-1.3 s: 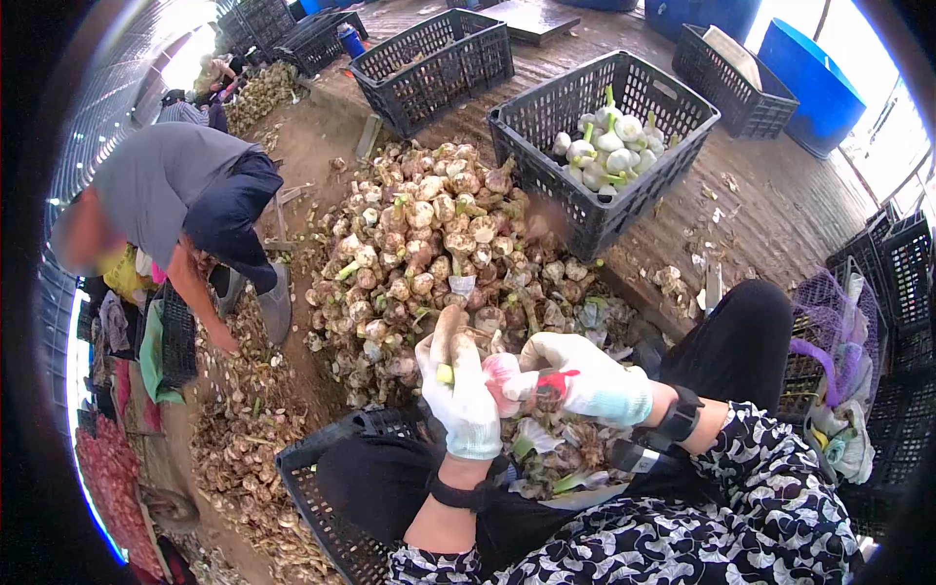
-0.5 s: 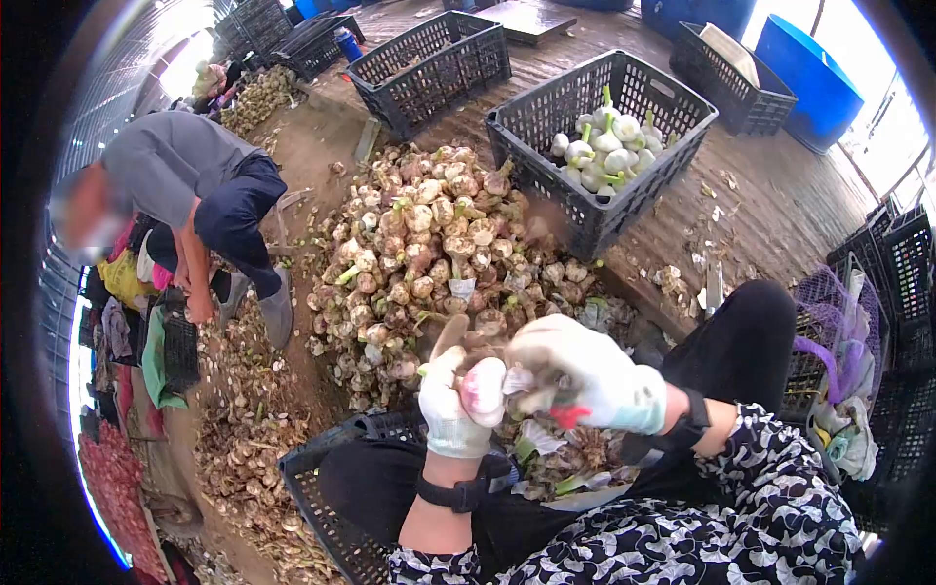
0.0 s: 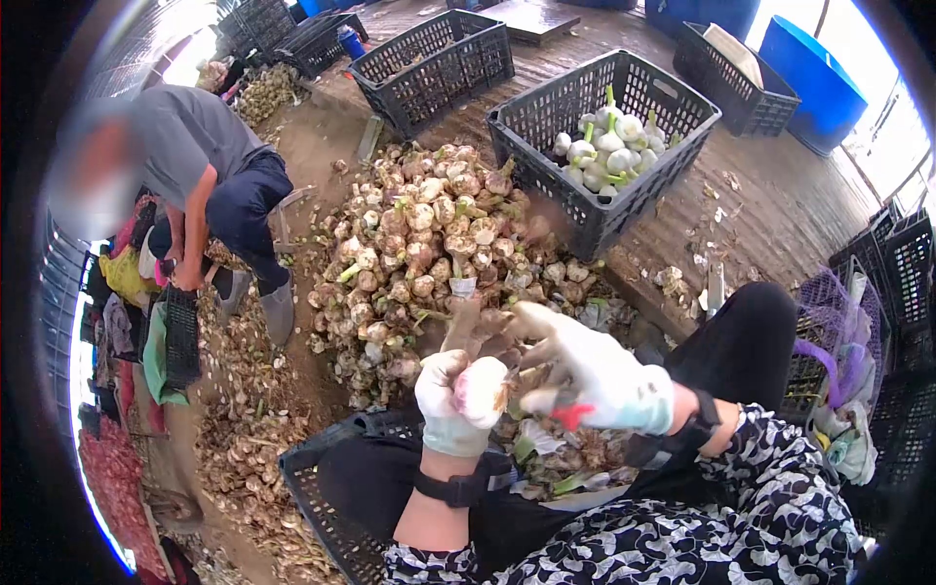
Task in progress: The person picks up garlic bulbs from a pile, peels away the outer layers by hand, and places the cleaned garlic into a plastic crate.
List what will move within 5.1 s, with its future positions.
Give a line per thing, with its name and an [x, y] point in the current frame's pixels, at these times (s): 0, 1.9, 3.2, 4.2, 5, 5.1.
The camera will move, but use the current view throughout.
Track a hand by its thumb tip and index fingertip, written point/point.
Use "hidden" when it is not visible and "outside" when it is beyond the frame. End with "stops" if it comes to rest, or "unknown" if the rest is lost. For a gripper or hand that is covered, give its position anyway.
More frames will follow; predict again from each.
garlic bulb with purple streaks: [483, 389] [586, 129] hidden hidden hidden hidden
garlic bulb with green stem: hidden hidden [504, 349] [498, 360] [510, 368] [508, 366]
left hand: [453, 360]/[466, 329] [364, 354]/[358, 334] [539, 368]/[474, 316] [455, 348]/[482, 319] [538, 388]/[503, 329] [527, 392]/[502, 326]
right hand: [532, 401]/[524, 311] [521, 307]/[515, 278] [522, 327]/[518, 312] [533, 345]/[523, 332] [573, 315]/[566, 303] [583, 319]/[576, 308]

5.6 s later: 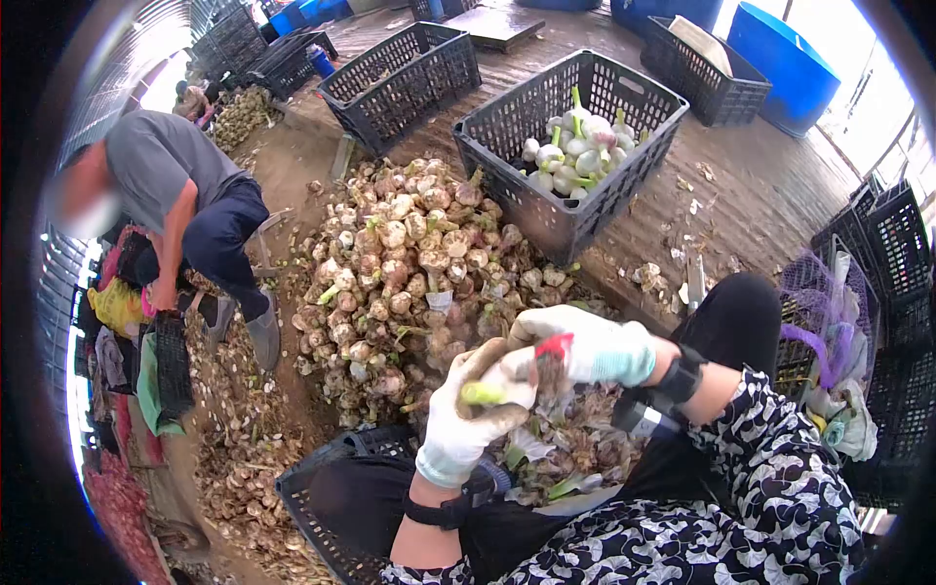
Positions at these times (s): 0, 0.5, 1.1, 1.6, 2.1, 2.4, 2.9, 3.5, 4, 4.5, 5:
garlic bulb with green stem: [506, 383] [504, 376] [463, 393] [471, 402] [472, 400] [473, 399] [478, 396] [468, 397] [471, 399] [458, 403] [453, 401]
left hand: [525, 410]/[497, 346] [512, 404]/[487, 351] [419, 362]/[433, 339] [422, 358]/[427, 337] [426, 358]/[430, 340] [432, 361]/[436, 343] [432, 357]/[448, 336] [415, 359]/[442, 338] [433, 358]/[450, 342] [409, 361]/[424, 338] [402, 356]/[435, 339]
right hand: [517, 360]/[517, 352] [528, 363]/[536, 354] [505, 359]/[511, 355] [491, 382]/[498, 364] [491, 381]/[495, 382] [493, 396]/[507, 383] [490, 387]/[489, 362] [491, 390]/[499, 384] [500, 363]/[504, 357] [499, 369]/[499, 370] [524, 370]/[536, 362]

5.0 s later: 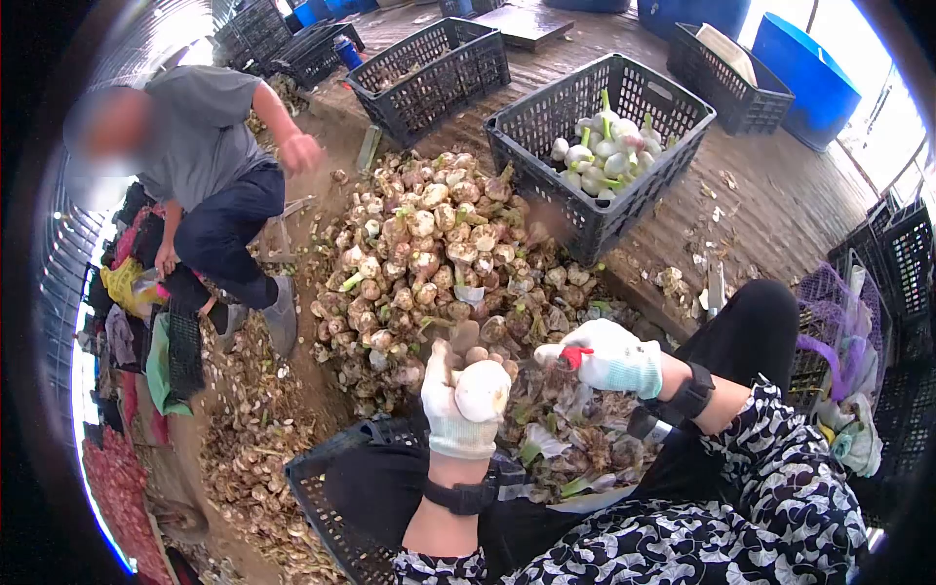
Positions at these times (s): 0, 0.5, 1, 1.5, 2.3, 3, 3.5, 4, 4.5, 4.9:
garlic bulb with green stem: [483, 390] [507, 352] hidden hidden hidden hidden hidden hidden hidden hidden
garlic bulb with green stem: hidden hidden hidden hidden [521, 350] [526, 348] [525, 359] [511, 353] [520, 367] [513, 372]
left hand: [433, 344]/[468, 328] [428, 343]/[446, 325] [385, 353]/[392, 340] [405, 352]/[414, 336] [486, 354]/[512, 342] [551, 376]/[499, 324] [551, 382]/[498, 324] [506, 353]/[501, 329] [540, 375]/[513, 333] [537, 394]/[500, 330]
right hand: [554, 363]/[565, 357] [525, 349]/[506, 327] [536, 401]/[521, 383] [568, 349]/[576, 333] [535, 392]/[520, 327] [541, 324]/[540, 333] [551, 345]/[546, 345] [550, 348]/[542, 327] [581, 304]/[571, 305] [576, 355]/[572, 350]

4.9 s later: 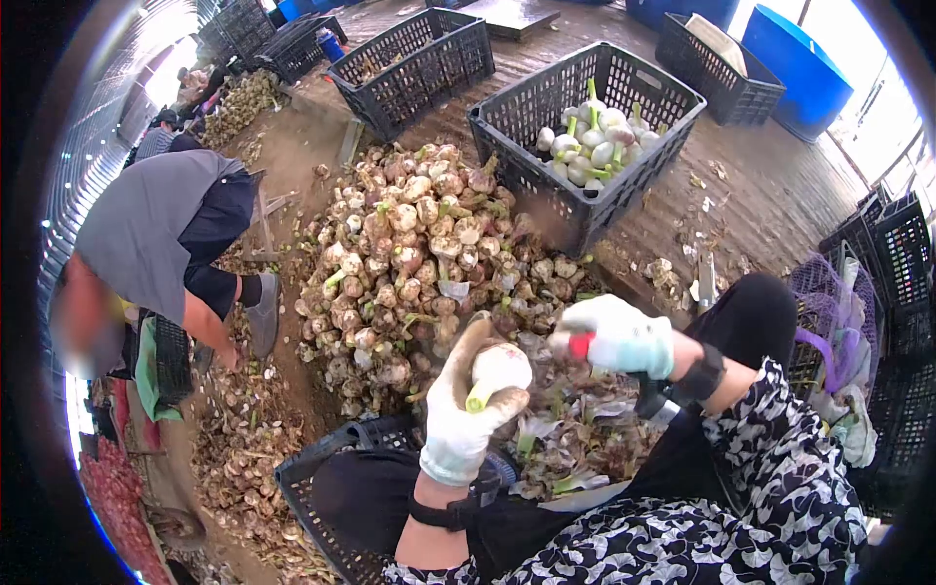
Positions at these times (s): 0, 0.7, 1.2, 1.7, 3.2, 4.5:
garlic bulb with green stem: [500, 373] [517, 360] [518, 359] [442, 401] hidden hidden
left hand: [525, 396]/[485, 329] [530, 387]/[498, 326] [529, 388]/[504, 329] [393, 353]/[410, 325] [399, 339]/[439, 320] [494, 355]/[447, 325]
right hand: [565, 353]/[561, 347] [552, 322]/[559, 325] [546, 338]/[551, 337] [549, 370]/[545, 351] [449, 282]/[426, 286] [511, 337]/[487, 330]

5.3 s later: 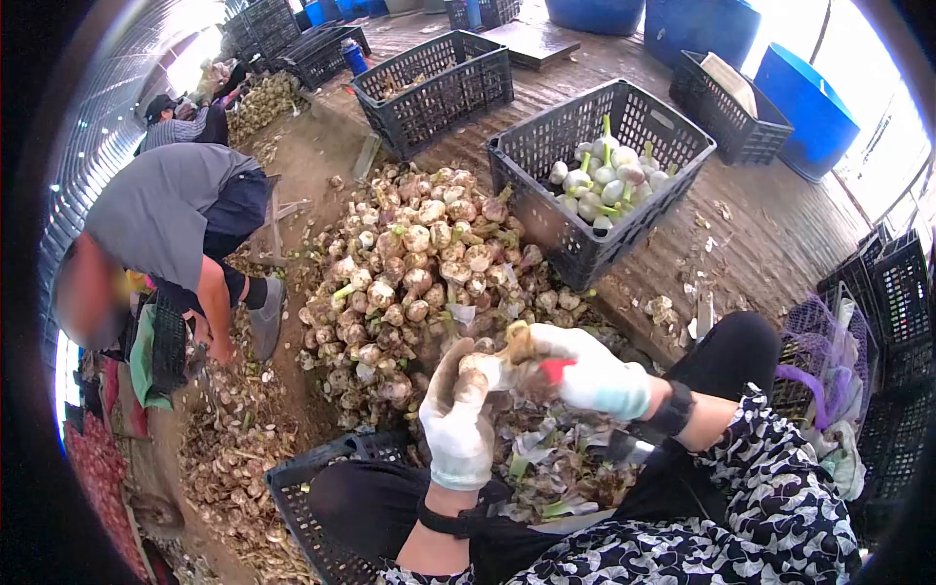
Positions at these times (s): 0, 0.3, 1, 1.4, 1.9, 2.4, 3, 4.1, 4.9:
small garlic bulb with thin stem: [486, 370] [496, 367] [509, 383] [510, 398] [508, 383] [484, 409] [477, 406] [466, 413] [458, 414]
left hand: [480, 373]/[472, 344] [513, 384]/[471, 345] [507, 389]/[493, 353] [473, 399]/[519, 359] [491, 378]/[498, 349] [453, 385]/[484, 384] [435, 370]/[469, 372] [427, 366]/[456, 382] [427, 363]/[449, 380]
right hand: [519, 368]/[514, 357] [520, 366]/[517, 364] [534, 378]/[526, 368] [564, 347]/[541, 348] [544, 357]/[536, 365] [575, 299]/[567, 286] [521, 374]/[514, 377] [504, 419]/[496, 398] [509, 445]/[492, 436]

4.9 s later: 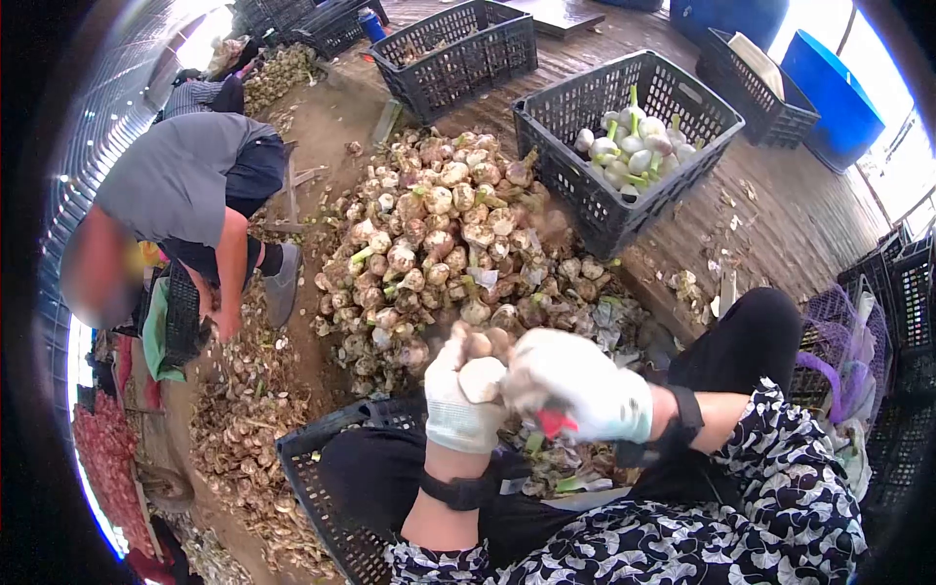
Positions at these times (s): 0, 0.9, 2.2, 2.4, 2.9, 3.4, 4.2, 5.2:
small garlic bulb with thin stem: [481, 379] [507, 361] hidden hidden hidden hidden hidden hidden
small garlic bulb with green stem: hidden hidden [387, 260] [392, 263] [414, 329] [457, 349] [454, 358] [458, 351]
left hand: [449, 324]/[472, 342] [454, 331]/[480, 331] [465, 360]/[453, 336] [435, 363]/[423, 343] [390, 343]/[416, 323] [495, 358]/[432, 334] [491, 368]/[424, 346] [457, 360]/[450, 314]
right hand: [533, 414]/[517, 403] [518, 371]/[504, 324] [413, 286]/[399, 270] [412, 280]/[409, 268] [431, 335]/[421, 309] [472, 313]/[465, 323] [488, 332]/[471, 327] [520, 326]/[496, 318]

